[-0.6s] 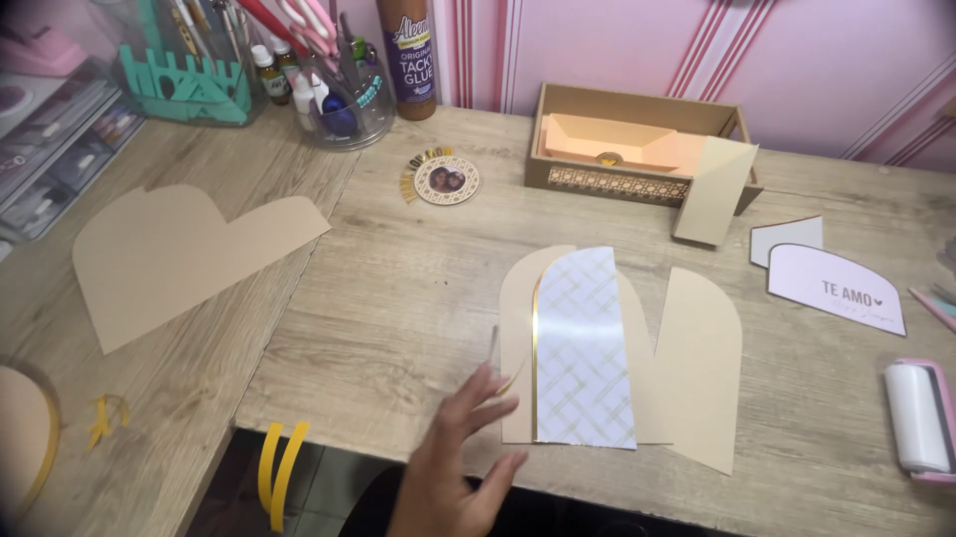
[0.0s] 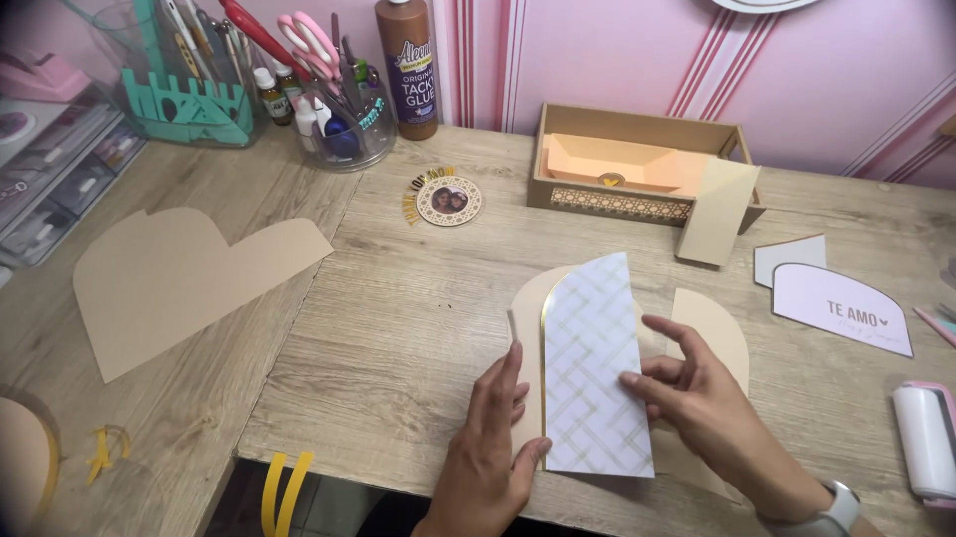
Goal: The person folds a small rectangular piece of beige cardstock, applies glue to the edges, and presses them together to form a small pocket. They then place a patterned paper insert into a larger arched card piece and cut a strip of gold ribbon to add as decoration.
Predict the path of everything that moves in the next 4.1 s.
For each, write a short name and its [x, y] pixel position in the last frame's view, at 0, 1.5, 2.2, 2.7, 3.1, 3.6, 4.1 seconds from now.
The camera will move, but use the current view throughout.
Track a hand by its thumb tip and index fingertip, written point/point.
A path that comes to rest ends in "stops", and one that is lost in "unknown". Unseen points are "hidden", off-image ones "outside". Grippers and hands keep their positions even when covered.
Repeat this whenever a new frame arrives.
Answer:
arched plaid paper with white back: [596, 370] [611, 400] stops
short tapered yellow tape strip: hidden [567, 382] [542, 396] stops
short yellow tape strip: [512, 327] [495, 355] [510, 356] [565, 401] [589, 425] [555, 455] [554, 455]
left hand: [547, 442]/[516, 348] [512, 452]/[505, 383] [532, 454]/[512, 386] [536, 458]/[552, 396] [520, 464]/[509, 424] [501, 473]/[518, 438] [503, 496]/[534, 448]
right hand: [629, 379]/[642, 323] [598, 386]/[600, 389] [551, 373]/[566, 379] [598, 383]/[595, 385] [617, 414]/[621, 419] [576, 437]/[588, 447] [567, 439]/[588, 451]

